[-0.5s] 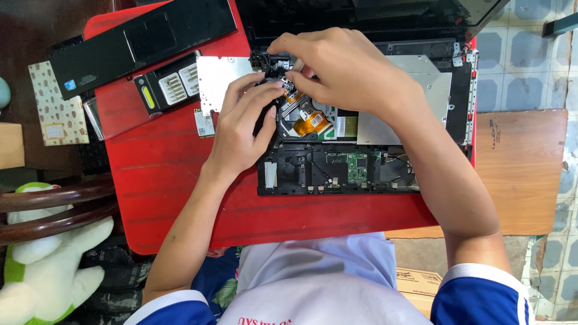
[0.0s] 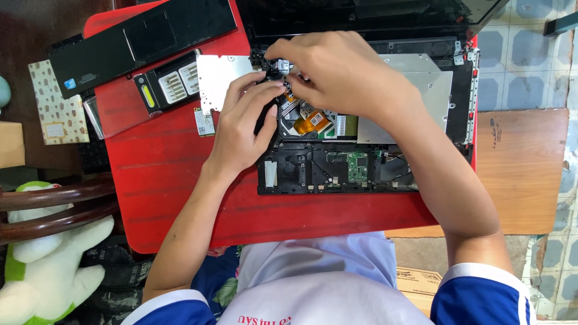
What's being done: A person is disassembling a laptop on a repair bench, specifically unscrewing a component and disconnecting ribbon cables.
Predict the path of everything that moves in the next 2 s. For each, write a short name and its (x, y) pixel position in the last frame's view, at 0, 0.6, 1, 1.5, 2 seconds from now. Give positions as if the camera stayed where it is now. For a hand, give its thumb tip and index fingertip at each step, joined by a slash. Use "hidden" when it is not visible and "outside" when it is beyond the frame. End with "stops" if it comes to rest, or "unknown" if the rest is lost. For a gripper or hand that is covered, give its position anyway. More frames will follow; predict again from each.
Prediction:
left hand: (274, 104)/(283, 87) (269, 100)/(274, 77) stops
right hand: (293, 73)/(274, 54) (292, 75)/(261, 40) (294, 76)/(268, 57) (294, 75)/(267, 51) (289, 63)/(271, 43)

